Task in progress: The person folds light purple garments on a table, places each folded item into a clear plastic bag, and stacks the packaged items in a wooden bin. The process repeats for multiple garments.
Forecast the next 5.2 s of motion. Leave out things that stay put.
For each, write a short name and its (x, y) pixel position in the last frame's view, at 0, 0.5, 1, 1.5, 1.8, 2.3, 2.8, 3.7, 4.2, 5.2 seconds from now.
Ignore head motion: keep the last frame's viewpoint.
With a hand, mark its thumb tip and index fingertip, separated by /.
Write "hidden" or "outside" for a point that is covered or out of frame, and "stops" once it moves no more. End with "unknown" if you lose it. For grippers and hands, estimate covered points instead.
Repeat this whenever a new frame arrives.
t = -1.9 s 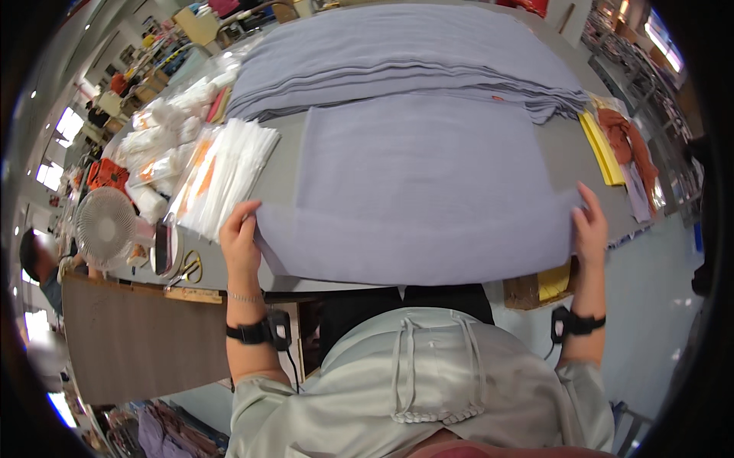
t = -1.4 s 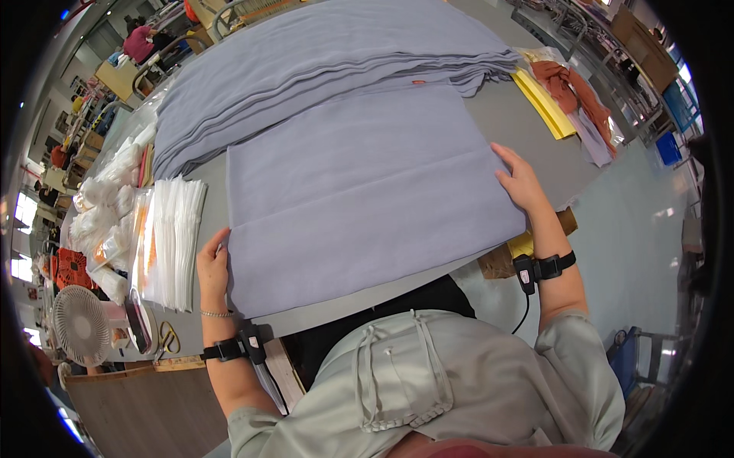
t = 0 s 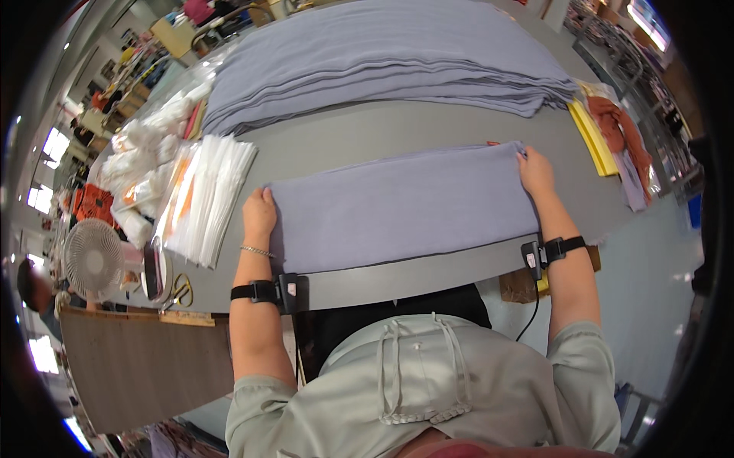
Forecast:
light purple garment with red tag: (401, 208) (410, 209) (393, 202) (385, 207) (387, 210) (409, 211) (423, 191) (426, 185) (416, 208) (418, 206)
clear plastic bag with gold print: hidden hidden hidden hidden hidden hidden (189, 197) (189, 198) (317, 218) (326, 218)
left hand: (268, 188)/(265, 195) (341, 235)/(333, 204) (318, 185)/(336, 203) (327, 201)/(319, 198) (353, 222)/(346, 192) (376, 262)/(384, 219) (226, 185)/(227, 185) (187, 209)/(189, 210) (371, 250)/(374, 241) (308, 293)/(308, 287)
right hand: (516, 157)/(523, 155) (536, 197)/(546, 191) (374, 199)/(383, 160) (415, 220)/(418, 184) (424, 217)/(424, 182) (411, 177)/(404, 145) (445, 202)/(422, 171) (447, 196)/(429, 165) (433, 219)/(416, 184) (432, 220)/(425, 189)

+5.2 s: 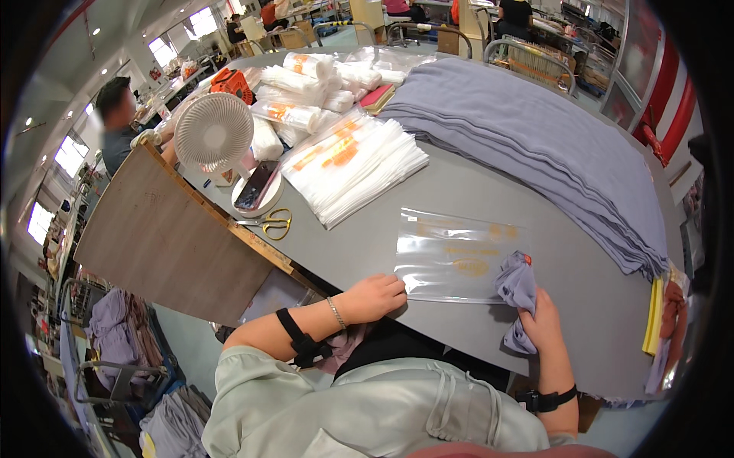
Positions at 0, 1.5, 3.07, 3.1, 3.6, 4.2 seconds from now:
light purple garment with red tag: (518, 293) (533, 320) (494, 288) (493, 288) (492, 279) (489, 275)
clear plastic bag with gold print: (459, 258) (532, 270) (500, 280) (499, 280) (495, 276) (494, 274)
left hand: (394, 304)/(397, 299) (514, 361)/(523, 330) (503, 271)/(508, 248) (503, 272)/(510, 248) (523, 262)/(528, 239) (514, 253)/(518, 232)
right hand: (521, 310)/(531, 283) (537, 306)/(549, 287) (507, 287)/(519, 262) (508, 277)/(520, 253) (500, 296)/(518, 268) (521, 298)/(518, 279)

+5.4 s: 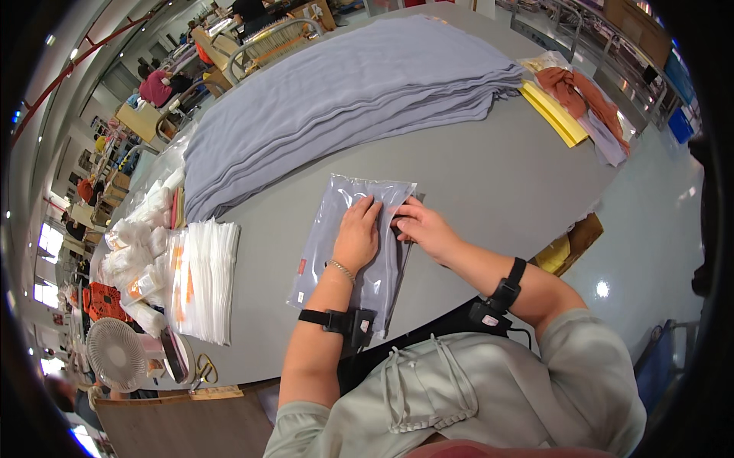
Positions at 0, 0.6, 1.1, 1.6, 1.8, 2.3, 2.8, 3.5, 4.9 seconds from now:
light purple garment with red tag: (353, 252) (354, 251) (352, 249) (348, 253) (347, 252) (353, 256) (357, 255) (368, 274) (302, 292)
clear plastic bag with gold print: (353, 252) (354, 251) (352, 249) (348, 253) (347, 252) (353, 256) (357, 255) (368, 274) (302, 292)
left hand: (371, 222)/(378, 202) (394, 231)/(401, 205) (392, 227)/(393, 203) (390, 242)/(388, 217) (383, 271)/(381, 244) (392, 284)/(388, 257) (383, 289)/(374, 260) (343, 296)/(316, 270) (345, 359)/(350, 347)
right hand: (400, 224)/(391, 213) (411, 240)/(411, 205) (416, 310)/(400, 282) (410, 325)/(392, 305) (415, 315)/(398, 307) (403, 325)/(401, 324) (422, 197)/(421, 195) (383, 245)/(367, 214) (332, 276)/(317, 246)

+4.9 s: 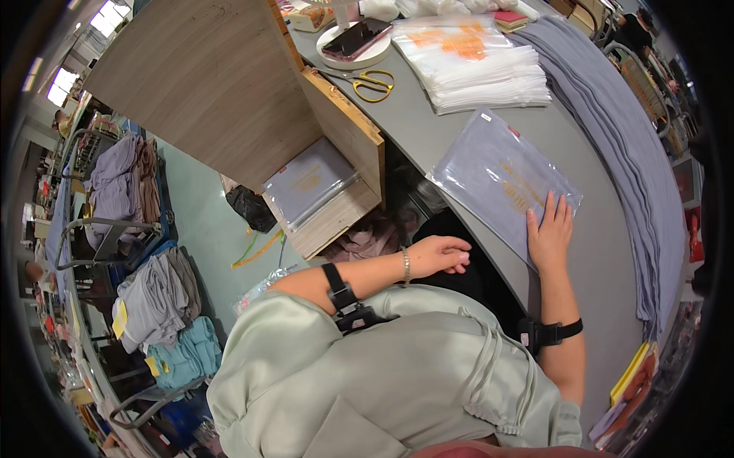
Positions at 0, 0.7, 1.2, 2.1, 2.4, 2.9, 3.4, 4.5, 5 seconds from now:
light purple garment with red tag: (502, 183) (305, 187) (309, 183) (310, 186) (308, 179) (433, 134) (560, 236) (550, 229) (551, 228)
clear plastic bag with gold print: (502, 183) (305, 187) (309, 183) (310, 186) (308, 179) (433, 134) (560, 236) (550, 229) (551, 228)
left hand: (463, 255)/(468, 252) (273, 199)/(275, 195) (316, 196)/(316, 196) (308, 205)/(317, 209) (289, 187)/(297, 185) (394, 176)/(414, 156) (565, 253)/(573, 255) (531, 243)/(550, 231) (530, 241)/(550, 230)
right hand: (532, 216)/(554, 195) (521, 213)/(530, 185) (526, 226)/(530, 197) (524, 225)/(528, 197) (520, 223)/(526, 196) (540, 225)/(532, 205) (593, 291)/(604, 285) (509, 274)/(513, 270) (505, 277)/(510, 274)

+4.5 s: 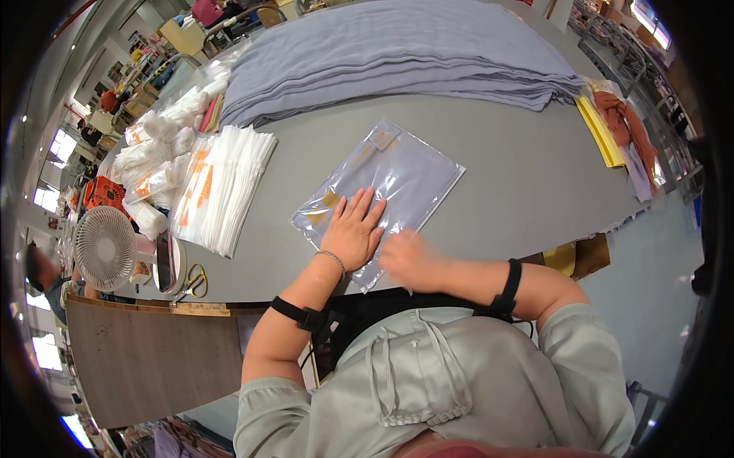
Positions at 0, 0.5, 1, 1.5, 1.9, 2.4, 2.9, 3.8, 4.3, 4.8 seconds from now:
left hand: (379, 228)/(381, 200) (377, 229)/(380, 200) (364, 175)/(366, 157) (361, 164)/(368, 147) (358, 164)/(362, 142) (359, 165)/(360, 141) (367, 165)/(373, 143) (428, 193)/(440, 170) (423, 179)/(430, 155) (431, 193)/(442, 172)
right hand: (387, 271)/(384, 266) (392, 272)/(390, 268) (466, 229)/(457, 215) (452, 232)/(436, 212) (386, 184)/(383, 163) (373, 167)/(383, 136) (376, 169)/(384, 138) (459, 200)/(460, 183) (443, 211)/(439, 183) (452, 198)/(456, 180)

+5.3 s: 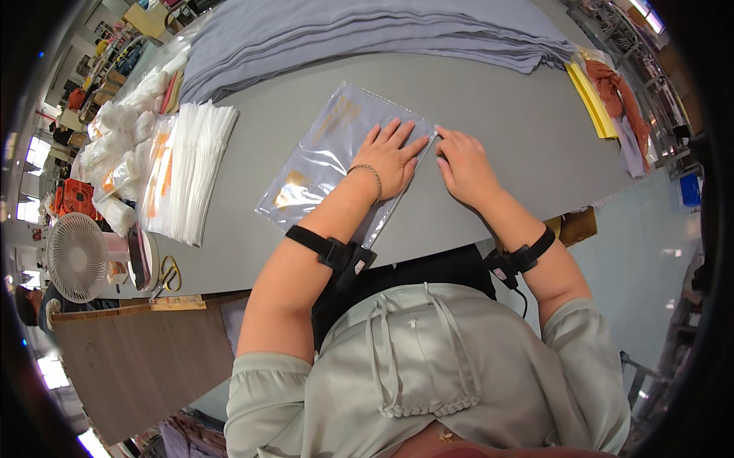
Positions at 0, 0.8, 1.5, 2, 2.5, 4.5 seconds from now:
light purple garment with red tag: (346, 166) (346, 178) (320, 211) (265, 345) (244, 334) (258, 327)
clear plastic bag with gold print: (346, 166) (346, 178) (320, 211) (265, 345) (244, 334) (258, 327)
left hand: (411, 160)/(425, 137) (336, 283)/(344, 290) (291, 293)/(308, 280) (258, 381)/(252, 369) (241, 356)/(240, 352) (274, 331)/(283, 327)
right hand: (437, 168)/(437, 157) (372, 175)/(362, 141) (342, 203)/(328, 164) (287, 213)/(263, 190) (309, 209)/(286, 193) (313, 208)/(287, 192)

